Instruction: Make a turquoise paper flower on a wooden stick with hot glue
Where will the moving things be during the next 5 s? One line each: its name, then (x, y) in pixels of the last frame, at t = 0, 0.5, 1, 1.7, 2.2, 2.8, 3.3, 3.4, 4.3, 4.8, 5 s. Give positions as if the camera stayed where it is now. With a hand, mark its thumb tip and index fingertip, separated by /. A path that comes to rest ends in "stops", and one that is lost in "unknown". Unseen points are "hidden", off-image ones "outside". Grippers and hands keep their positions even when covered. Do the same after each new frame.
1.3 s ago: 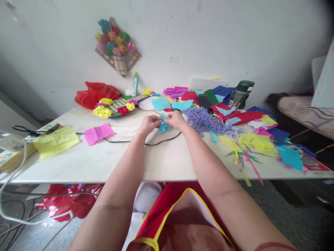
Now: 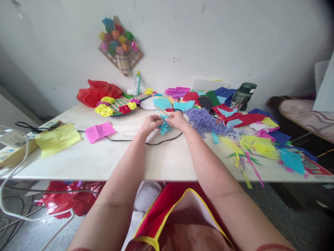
turquoise paper flower: (165, 125) (163, 124) (162, 126) (161, 126) stops
left hand: (166, 122)/(163, 121) (162, 122)/(160, 121) (161, 122)/(162, 121) (162, 120)/(161, 120) stops

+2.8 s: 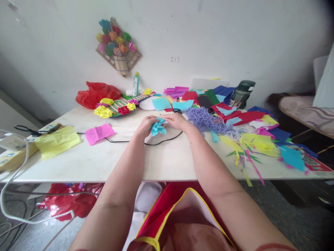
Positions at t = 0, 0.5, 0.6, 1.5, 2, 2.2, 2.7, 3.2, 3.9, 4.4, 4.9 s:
right hand: (164, 119)/(158, 117) (164, 120)/(158, 117) (164, 120)/(158, 117) (163, 119)/(158, 116) (162, 118)/(161, 122) (162, 118)/(163, 123) (162, 118)/(160, 119) stops

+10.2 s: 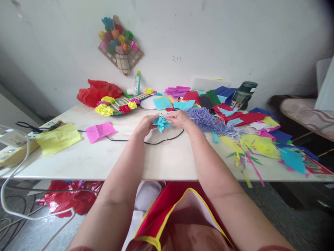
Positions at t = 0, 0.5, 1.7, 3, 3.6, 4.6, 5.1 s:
thin wooden stick: (163, 116) (162, 116) (165, 117) (172, 117) stops

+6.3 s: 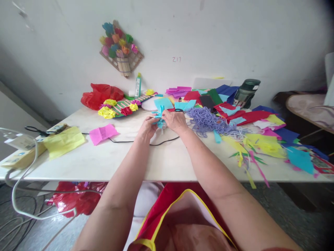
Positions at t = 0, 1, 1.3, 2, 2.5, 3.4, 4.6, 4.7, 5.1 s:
turquoise paper flower: (160, 119) (158, 118) (159, 118) (160, 119) (160, 119) (157, 120) (153, 118) stops
thin wooden stick: (172, 118) (173, 117) (174, 117) (174, 116) (174, 116) (171, 115) (165, 113) (165, 113) hidden
white hot glue gun: (161, 130) (161, 130) (161, 130) (161, 130) (161, 130) (166, 125) (176, 114) (177, 114) (171, 112)
left hand: (159, 119)/(155, 115) (157, 119)/(153, 115) (157, 119)/(154, 115) (156, 118)/(156, 114) (157, 115)/(158, 115) (152, 111)/(152, 115) (147, 111)/(148, 114) stops
right hand: (162, 117)/(163, 115) (166, 116)/(166, 117) (167, 116)/(167, 118) (167, 116)/(167, 117) (167, 115)/(167, 115) (172, 127)/(169, 121) (181, 122)/(179, 122) (182, 122)/(181, 123) (176, 121)/(176, 120)

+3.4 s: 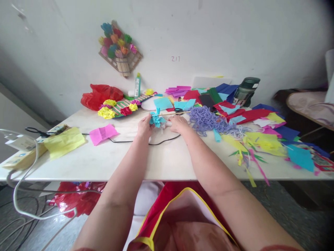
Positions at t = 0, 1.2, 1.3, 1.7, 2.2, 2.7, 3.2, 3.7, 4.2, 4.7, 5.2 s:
white hot glue gun: (166, 125) (176, 114) (176, 114) (170, 111) (168, 112) (167, 113) stops
right hand: (171, 126)/(169, 121) (180, 121)/(179, 121) (182, 122)/(180, 122) (176, 120)/(175, 119) (169, 120)/(171, 119) (168, 121)/(170, 119) (167, 120)/(169, 118) stops

